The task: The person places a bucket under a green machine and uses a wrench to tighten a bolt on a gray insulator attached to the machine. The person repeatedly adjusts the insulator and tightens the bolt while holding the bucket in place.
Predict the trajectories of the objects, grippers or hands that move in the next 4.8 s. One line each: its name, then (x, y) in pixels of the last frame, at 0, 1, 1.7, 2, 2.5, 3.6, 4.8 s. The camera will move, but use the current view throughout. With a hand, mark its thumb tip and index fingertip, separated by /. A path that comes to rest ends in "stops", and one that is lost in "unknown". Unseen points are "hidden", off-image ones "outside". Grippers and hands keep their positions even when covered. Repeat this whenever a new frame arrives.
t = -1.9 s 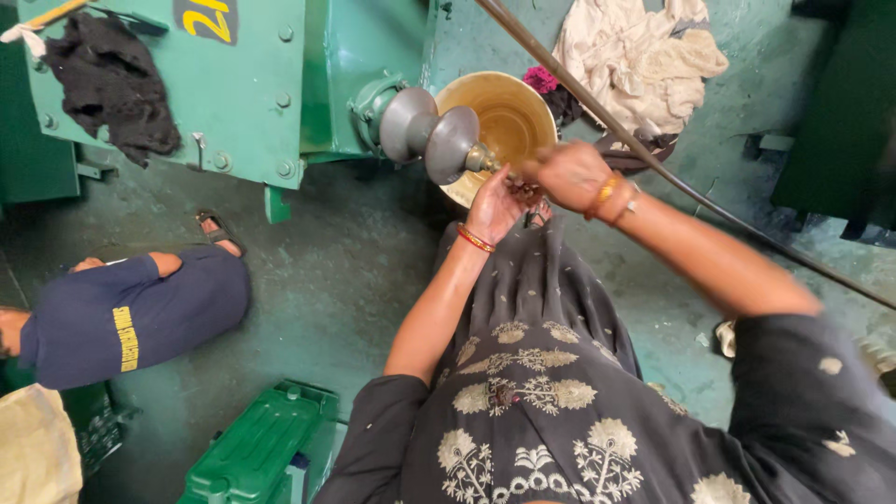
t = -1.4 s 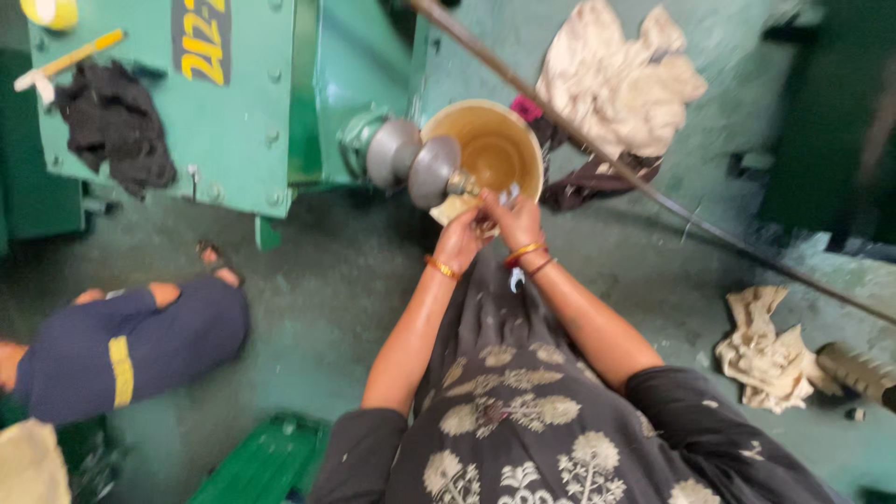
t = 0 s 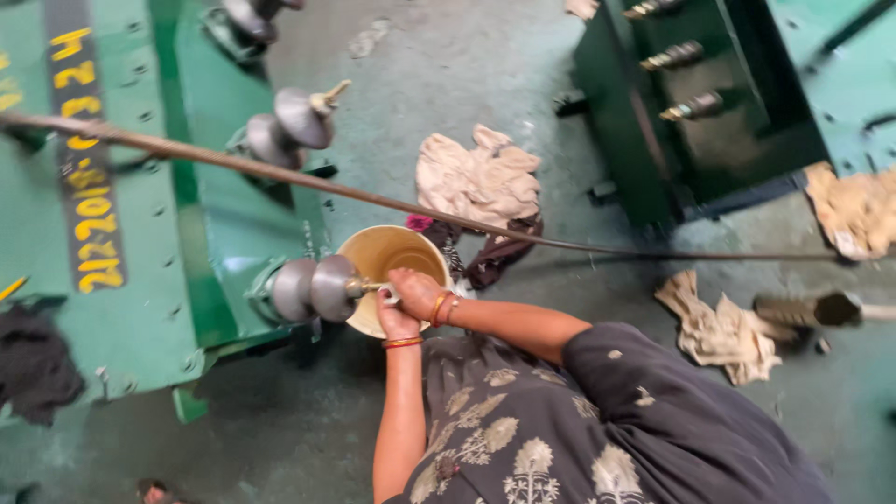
steel open-ended wrench: (417, 291) (478, 289) (445, 332) (410, 362) (366, 406) (247, 392) hidden
brass hex nut: hidden (394, 333) (205, 338) (101, 341) stops
brass hex nut: (381, 287) (402, 328) (216, 337) (111, 341) stops
left hand: (380, 282)/(401, 267) (391, 319)/(397, 315) (146, 348)/(114, 328) (195, 424)/(172, 409) (288, 460)/(282, 455) (344, 462)/(355, 449) (350, 308)/(335, 267)
right hand: (395, 294)/(396, 284) (445, 255)/(445, 281) (441, 344)/(439, 346) (412, 375)/(412, 378) (374, 428)/(377, 421) (234, 371)/(235, 354) (471, 327)/(461, 327)

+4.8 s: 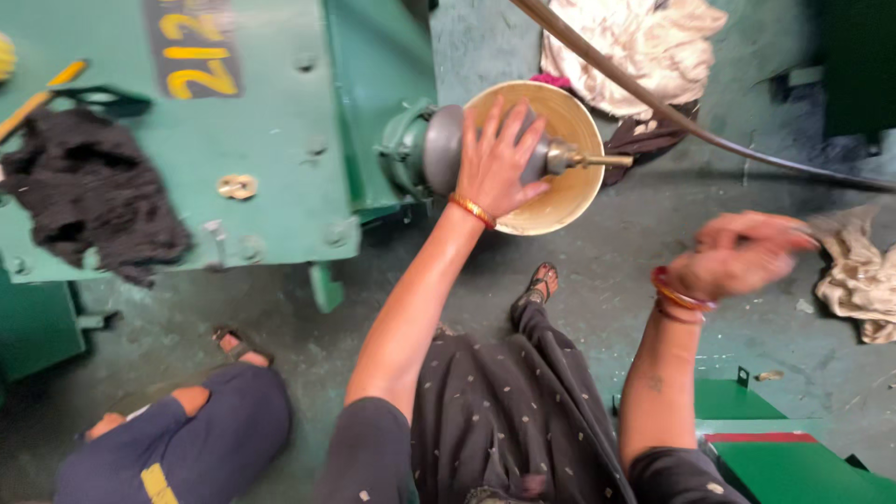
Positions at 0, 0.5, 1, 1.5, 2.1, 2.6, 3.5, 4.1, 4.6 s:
steel open-ended wrench: hidden hidden hidden hidden hidden hidden (642, 210) (806, 262) (802, 283)
left hand: (543, 189)/(541, 123) (546, 179)/(552, 124) (544, 191)/(543, 100) (553, 190)/(535, 82) (552, 200)/(522, 82) (557, 199)/(527, 84) (547, 183)/(555, 130) (587, 167)/(573, 163) (607, 162)/(597, 165)
right hand: (774, 245)/(726, 241) (785, 231)/(743, 232) (746, 235)/(722, 230) (757, 227)/(741, 219) (782, 232)/(775, 218) (758, 219)/(759, 208) (619, 241)/(599, 256) (782, 292)/(760, 316) (793, 300)/(781, 332)

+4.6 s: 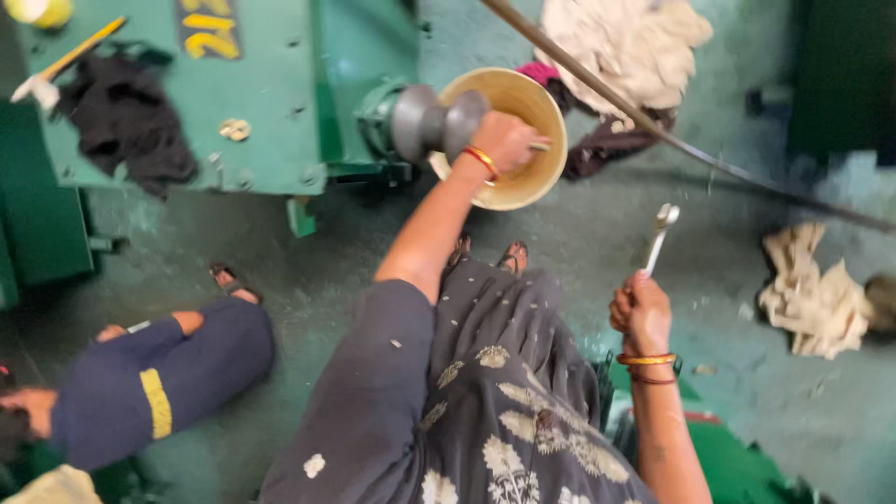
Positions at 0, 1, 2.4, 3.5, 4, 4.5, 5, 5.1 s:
steel open-ended wrench: (654, 255) (462, 229) (514, 231) (564, 211) (548, 199) (552, 195) stops
brass hex nut: (506, 137) (506, 137) (506, 137) (541, 141) (557, 154) (542, 140) stops
left hand: (538, 143)/(530, 144) (463, 211)/(476, 223) (517, 207)/(533, 212) (567, 182)/(582, 182) (546, 166)/(567, 146) (551, 167)/(574, 149) (552, 159)/(572, 137) (554, 162)/(574, 139)
right hand: (646, 267)/(633, 291) (533, 157)/(543, 142) (523, 151)/(523, 133) (553, 177)/(545, 155) (568, 190)/(562, 166) (540, 177)/(537, 148) (544, 162)/(538, 131) (544, 167)/(533, 138)

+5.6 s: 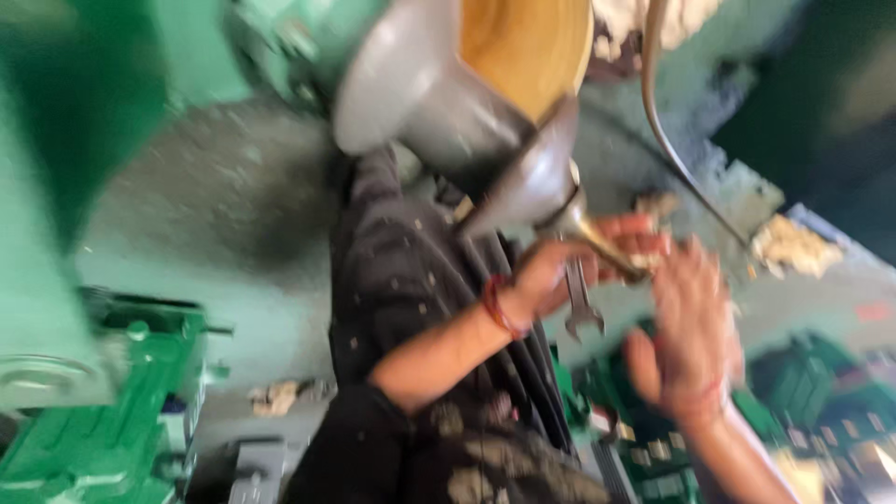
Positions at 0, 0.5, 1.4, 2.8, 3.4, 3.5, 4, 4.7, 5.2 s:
steel open-ended wrench: (575, 272) (579, 245) (478, 271) (477, 276) (475, 269) (487, 269) (502, 302) (703, 369) (678, 393)
round metal insulator cap: (566, 216) (566, 216) (493, 302) (494, 297) (504, 284) (519, 281) (538, 297) (568, 323) (473, 309)
brown sealing washer: hidden hidden hidden (560, 201) (598, 243) (603, 242) (588, 235) stops
left hand: (598, 245)/(645, 220) (595, 236)/(623, 230) (510, 267)/(513, 276) (503, 264)/(507, 280) (497, 252)/(505, 258) (507, 252)/(515, 259) (532, 295)/(549, 284) (507, 296)/(500, 296) (439, 269)/(433, 276)
right hand: (600, 346)/(609, 300) (631, 291)/(658, 238) (551, 281)/(594, 202) (560, 217)/(571, 200) (589, 245)/(604, 214) (622, 248)/(646, 201) (512, 334)/(533, 293) (643, 364)/(647, 356) (565, 295)/(559, 280)

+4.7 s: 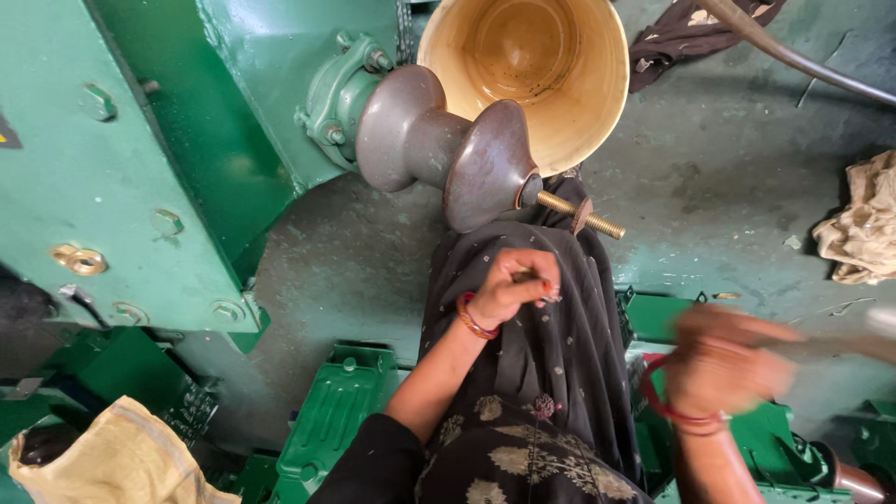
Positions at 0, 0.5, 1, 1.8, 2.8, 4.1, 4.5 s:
steel open-ended wrench: (805, 344) (780, 379) (647, 253) (762, 374) (439, 304) (453, 280) (438, 248)
round metal insulator cap: (535, 284) (481, 285) (481, 295) (482, 312) hidden hidden hidden
brown sealing washer: (582, 216) (582, 216) (582, 216) (582, 216) (582, 216) (582, 216) (603, 228)
left hand: (545, 286)/(544, 288) (488, 272)/(487, 279) (479, 284)/(478, 291) (484, 300)/(481, 306) (441, 282)/(449, 297) (455, 269)/(469, 275) (441, 224)/(453, 223)
right hand: (716, 343)/(725, 335) (608, 279)/(610, 267) (629, 282)/(648, 269) (601, 264)/(633, 253) (762, 224)/(697, 197) (626, 173)/(622, 196) (569, 249)/(590, 249)

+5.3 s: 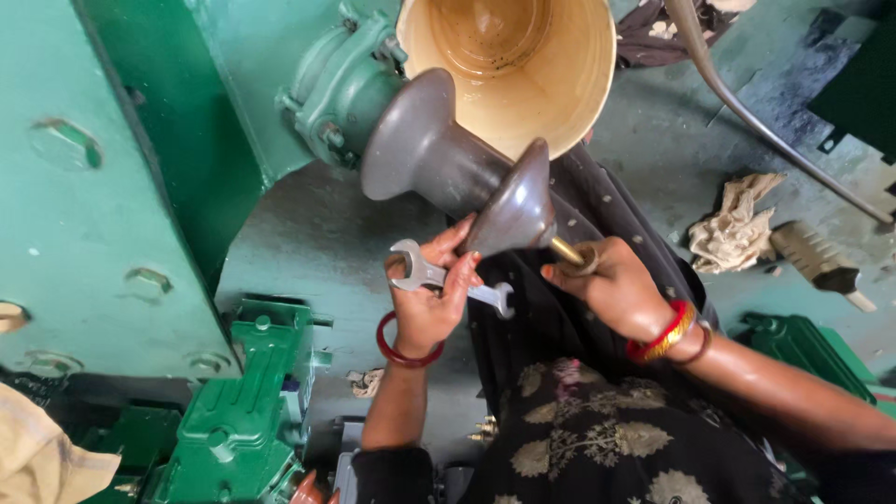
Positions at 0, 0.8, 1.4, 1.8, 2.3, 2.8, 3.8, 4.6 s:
steel open-ended wrench: (451, 280) (458, 272) (460, 272) (509, 377) (891, 426) (698, 343) (720, 430) (683, 214)
round metal insulator cap: hidden hidden hidden hidden hidden (483, 315) (495, 321) (494, 342)
left hand: (472, 261)/(468, 232) (478, 249)/(474, 220) (478, 246)/(478, 216) (525, 346)/(531, 320) (507, 274)/(522, 274) (473, 292)/(488, 295) (490, 298)/(504, 304) (488, 318)/(500, 325)
right hand: (548, 271)/(582, 290) (554, 282)/(569, 230) (545, 247)/(569, 230) (555, 387)/(560, 337) (703, 301)/(707, 295) (762, 389)/(792, 406) (756, 424)/(723, 418) (802, 377)/(794, 380)

